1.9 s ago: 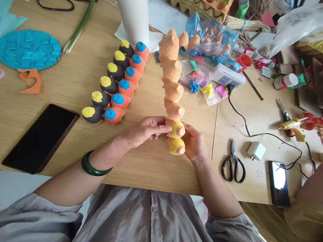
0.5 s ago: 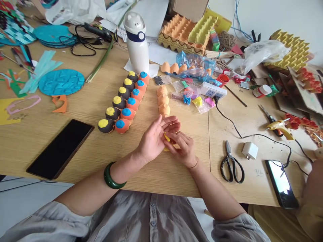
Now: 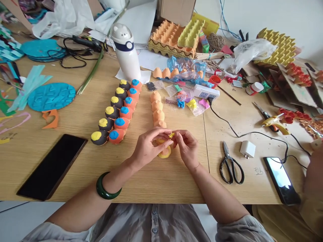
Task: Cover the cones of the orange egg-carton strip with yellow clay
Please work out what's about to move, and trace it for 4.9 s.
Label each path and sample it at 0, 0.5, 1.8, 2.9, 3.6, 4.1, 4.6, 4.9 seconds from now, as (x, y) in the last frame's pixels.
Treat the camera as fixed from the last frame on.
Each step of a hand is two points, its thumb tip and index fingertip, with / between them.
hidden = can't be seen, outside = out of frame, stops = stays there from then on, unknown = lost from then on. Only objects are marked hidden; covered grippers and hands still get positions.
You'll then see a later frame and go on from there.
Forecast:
small piece of yellow clay: (172, 135) (171, 136) (172, 136) (168, 137) (171, 134) (177, 131) (174, 133) (175, 138)
left hand: (173, 140)/(172, 133) (167, 136)/(168, 137) (167, 137)/(169, 135) (168, 139)/(170, 136) (165, 133)/(164, 133) (162, 128)/(162, 125) (157, 132)/(156, 128) (159, 149)/(158, 131)
right hand: (175, 133)/(173, 135) (169, 139)/(169, 135) (169, 138)/(170, 136) (170, 136)/(170, 137) (172, 134)/(171, 136) (177, 130)/(176, 129) (174, 131)/(173, 130) (172, 133)/(169, 136)

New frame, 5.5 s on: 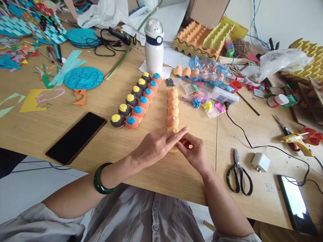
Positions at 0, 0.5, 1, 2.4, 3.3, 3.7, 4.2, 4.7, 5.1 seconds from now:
orange egg-carton strip with yellow clay cones: (173, 117) (176, 119) (179, 119) (180, 119) (196, 105) (200, 103) (198, 103) (195, 104) (192, 107)
small piece of yellow clay: (190, 146) (184, 130) (195, 126) hidden hidden hidden hidden hidden hidden
left hand: (175, 140)/(188, 129) (174, 136)/(172, 139) (183, 131)/(179, 137) (183, 134)/(180, 137) (184, 137)/(182, 142) (182, 138)/(180, 142) (181, 133)/(183, 139) (179, 132)/(175, 141) (179, 132)/(173, 140)
right hand: (172, 141)/(174, 142) (185, 127)/(184, 132) (196, 124)/(194, 128) (186, 129)/(183, 128) (184, 132)/(178, 132) (180, 135)/(181, 138) (181, 132)/(179, 134) (175, 137)/(180, 138) (182, 129)/(182, 137)

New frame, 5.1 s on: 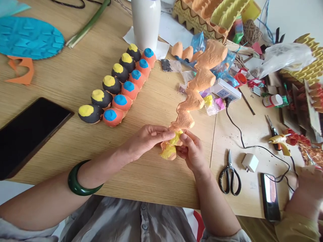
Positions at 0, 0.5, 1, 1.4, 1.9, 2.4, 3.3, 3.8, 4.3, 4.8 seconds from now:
orange egg-carton strip with yellow clay cones: (192, 101) (186, 105) (183, 112) (176, 116) (177, 117) (177, 116) (177, 117) (179, 115) (179, 118) (177, 117)
left hand: (176, 135)/(167, 143) (177, 139)/(169, 145) (176, 144)/(170, 147) (178, 137)/(172, 134) (176, 136)/(170, 133) (176, 134)/(179, 135) (177, 135)/(159, 142) (177, 144)/(179, 148) (176, 143)/(167, 144) (175, 145)/(162, 142)
right hand: (180, 132)/(178, 139) (180, 130)/(183, 144) (182, 130)/(183, 143) (189, 128)/(179, 123) (183, 134)/(185, 145) (186, 132)/(189, 144) (184, 132)/(187, 145) (187, 136)/(184, 141) (180, 137)/(183, 144) (184, 134)/(182, 150)

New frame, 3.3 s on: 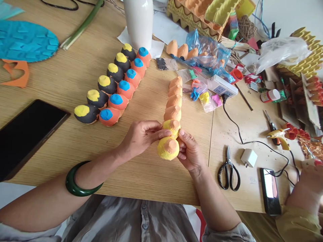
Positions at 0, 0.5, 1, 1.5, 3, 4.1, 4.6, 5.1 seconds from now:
orange egg-carton strip with yellow clay cones: (173, 114) (175, 111) (175, 114) (173, 114) (192, 94) (194, 92) (186, 92) (188, 89)
left hand: (173, 132)/(156, 140) (173, 140)/(175, 144) (172, 139)/(164, 141) (171, 141)/(159, 139) (175, 142)/(164, 143) (174, 139)/(173, 141) (168, 143)/(170, 141) (168, 139)/(173, 139)
right hand: (179, 128)/(184, 141) (182, 131)/(181, 138) (176, 133)/(180, 141) (180, 130)/(179, 146) (178, 131)/(173, 136) (171, 136)/(169, 136) (167, 139)/(168, 139) (168, 136)/(167, 135)

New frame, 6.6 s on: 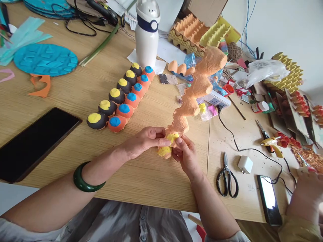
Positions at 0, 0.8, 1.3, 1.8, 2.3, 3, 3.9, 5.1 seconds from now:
orange egg-carton strip with yellow clay cones: (190, 105) (186, 108) (185, 107) (181, 114) (176, 117) (174, 120) (176, 123) (174, 123)
left hand: (174, 141)/(173, 142) (172, 136)/(173, 140) (174, 143)/(173, 140) (174, 145)/(174, 140) (170, 146)/(171, 138) (171, 141)/(175, 139) (173, 144)/(169, 140) (173, 138)/(170, 142)
right hand: (175, 136)/(172, 141) (176, 134)/(174, 143) (175, 134)/(174, 143) (179, 132)/(178, 146) (174, 134)/(174, 146) (178, 132)/(180, 146) (178, 133)/(180, 146) (179, 130)/(181, 150)

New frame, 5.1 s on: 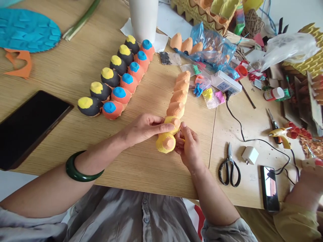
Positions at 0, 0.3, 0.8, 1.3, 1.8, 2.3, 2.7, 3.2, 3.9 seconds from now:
orange egg-carton strip with yellow clay cones: (176, 110) (177, 109) (186, 100) (183, 93) (181, 92) (177, 92) (173, 92) (178, 91) (190, 89)
left hand: (175, 127)/(172, 131) (176, 126)/(174, 132) (171, 117)/(177, 129) (174, 119)/(164, 133) (172, 125)/(169, 130) (167, 124)/(168, 130) (170, 125)/(172, 127) (173, 127)/(174, 128) (173, 124)/(174, 129)
right hand: (182, 118)/(183, 140) (183, 117)/(185, 139) (188, 119)/(187, 140) (183, 124)/(179, 139) (176, 129)/(173, 137) (176, 128)/(173, 137) (173, 130)/(173, 137) (174, 129)/(171, 135) (183, 124)/(179, 136)

